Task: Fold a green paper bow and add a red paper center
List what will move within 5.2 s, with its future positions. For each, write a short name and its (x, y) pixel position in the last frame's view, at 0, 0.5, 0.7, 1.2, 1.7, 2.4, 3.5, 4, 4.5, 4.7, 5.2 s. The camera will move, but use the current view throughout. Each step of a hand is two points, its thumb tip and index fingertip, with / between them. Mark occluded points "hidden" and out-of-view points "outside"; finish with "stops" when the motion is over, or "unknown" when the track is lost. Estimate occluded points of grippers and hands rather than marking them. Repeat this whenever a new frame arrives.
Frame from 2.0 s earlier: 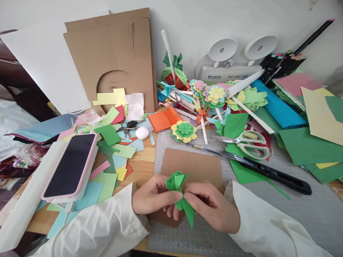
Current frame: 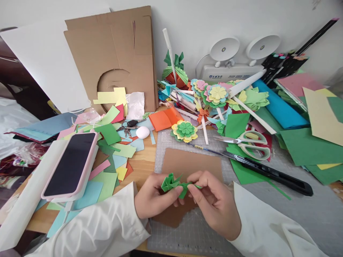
green paper bow: (177, 186) (175, 189) (179, 181) (180, 176) (181, 181) (180, 186) (181, 179) (184, 167) (180, 163) (178, 162) (175, 165)
left hand: (186, 188)/(183, 204) (184, 190)/(180, 206) (186, 187)/(185, 195) (178, 174)/(186, 185) (184, 187)/(185, 194) (187, 191)/(184, 202) (181, 178)/(182, 190) (169, 162)/(179, 157) (180, 170)/(178, 155) (179, 173)/(177, 155) (193, 220)/(191, 179)
right hand: (192, 185)/(199, 199) (187, 188)/(192, 200) (193, 185)/(195, 194) (201, 181)/(188, 181) (188, 181)/(197, 192) (186, 188)/(201, 198) (187, 180)/(196, 192) (194, 167)/(202, 178) (206, 155)/(206, 172) (212, 151)/(207, 164) (203, 161)/(195, 163)

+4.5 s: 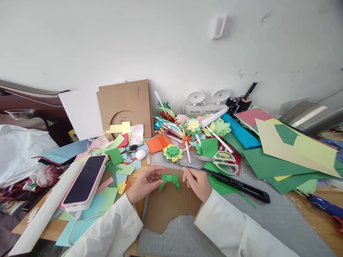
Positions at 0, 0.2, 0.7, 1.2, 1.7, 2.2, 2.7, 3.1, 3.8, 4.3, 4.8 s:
left hand: (165, 181)/(166, 170) (164, 183)/(165, 170) (175, 223)/(175, 190) (127, 178)/(133, 165) (120, 165)/(124, 160) (125, 175)/(132, 166) (121, 178)/(122, 174) (125, 190)/(121, 191) (120, 181)/(120, 186) (123, 159)/(124, 160) (127, 152)/(129, 148)
right hand: (183, 168)/(185, 183) (187, 166)/(187, 178) (183, 174)/(179, 177) (177, 182)/(171, 185) (178, 182)/(172, 183) (178, 181)/(172, 182) (179, 182)/(173, 183) (179, 181)/(172, 183) (178, 183)/(169, 180) (178, 182)/(169, 179) (178, 181)/(167, 177)

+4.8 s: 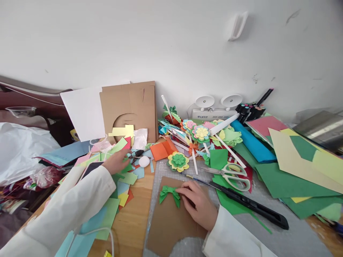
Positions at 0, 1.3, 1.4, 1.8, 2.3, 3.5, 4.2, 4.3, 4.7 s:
green paper bow: (170, 193) (172, 187) (174, 181) stops
red paper square: (127, 143) (148, 157) (153, 167) (171, 211) (176, 204) (173, 201) (213, 174) (216, 181) (221, 225)
left hand: (130, 158)/(132, 154) (143, 155)/(141, 153) (148, 166)/(144, 161) (166, 203)/(161, 193) (180, 199)/(181, 199) (173, 191)/(175, 188) outside/(193, 227) outside/(191, 226) (173, 233)/(189, 217)
right hand: (185, 196)/(174, 191) (181, 200)/(176, 186) (184, 194)/(179, 180) (186, 224)/(179, 211) (189, 207)/(189, 209) (193, 195)/(193, 196) (217, 190)/(218, 181) (220, 197)/(221, 188) (235, 246)/(236, 230)

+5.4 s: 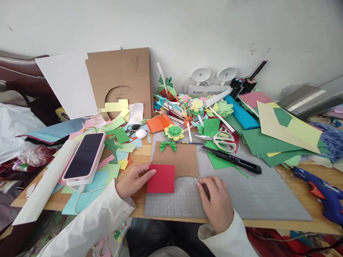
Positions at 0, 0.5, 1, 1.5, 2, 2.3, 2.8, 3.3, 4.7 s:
red paper square: (161, 178) (161, 178) (161, 177) (160, 179) (163, 185) (164, 190) (163, 194) stops
blue ballpoint pen: (191, 143) (191, 143) (191, 143) (199, 139) (230, 212) (190, 220) (197, 220) stops
left hand: (157, 169)/(158, 176) (155, 169)/(155, 177) (156, 170)/(155, 178) (156, 170)/(158, 177) (157, 178)/(156, 186) (159, 185)/(158, 187) (159, 193)/(162, 181) (155, 208)/(160, 195) (154, 211)/(160, 196)

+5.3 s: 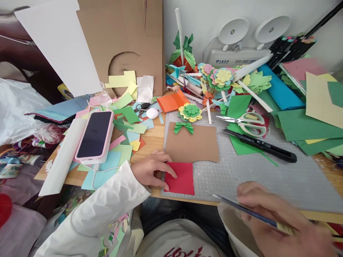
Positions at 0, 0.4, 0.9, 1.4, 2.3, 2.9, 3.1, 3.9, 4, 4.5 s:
blue ballpoint pen: (263, 218) (218, 197) (214, 209) (212, 214) (244, 218) (230, 224) (217, 221) (207, 219) stops
left hand: (171, 193)/(176, 178) (171, 195)/(177, 176) (172, 195)/(178, 175) (171, 194)/(177, 175) (173, 166)/(169, 162) (172, 180)/(167, 177) (170, 176)/(167, 170) (171, 183)/(171, 177) (171, 186)/(171, 178) (172, 188)/(170, 177)
right hand: (246, 200)/(231, 197) (206, 187)/(195, 192) (183, 186)/(194, 206) (183, 184)/(190, 205) (220, 182)/(216, 181) (197, 187)/(206, 193) (191, 187)/(199, 190) (191, 184)/(197, 187) stops

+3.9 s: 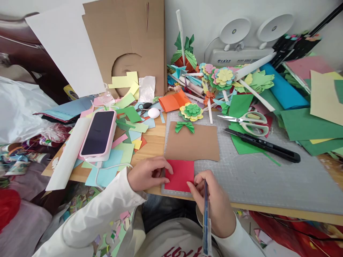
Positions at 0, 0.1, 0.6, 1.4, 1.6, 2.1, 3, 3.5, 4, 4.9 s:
red paper square: (180, 176) (180, 176) (180, 175) (180, 175) (179, 175) (179, 174) (179, 174) (179, 174) (178, 171) (168, 134)
blue ballpoint pen: (206, 216) (206, 216) (206, 215) (222, 203) (214, 203) (213, 205) (214, 205) (214, 203) (227, 204) (223, 175)
left hand: (171, 181)/(171, 175) (171, 183)/(171, 175) (172, 186)/(171, 175) (171, 185)/(170, 175) (170, 185)/(170, 175) (170, 185)/(171, 175) (170, 185)/(171, 175) (170, 185)/(171, 175) (172, 177)/(170, 172) (162, 117)/(163, 118)
right hand: (191, 182)/(197, 185) (190, 182)/(198, 186) (191, 182)/(198, 186) (186, 183)/(202, 197) (184, 184)/(197, 198) (184, 184)/(196, 199) (183, 184)/(195, 198) (185, 184)/(199, 199) (198, 176)/(204, 179) (211, 162)/(201, 154)

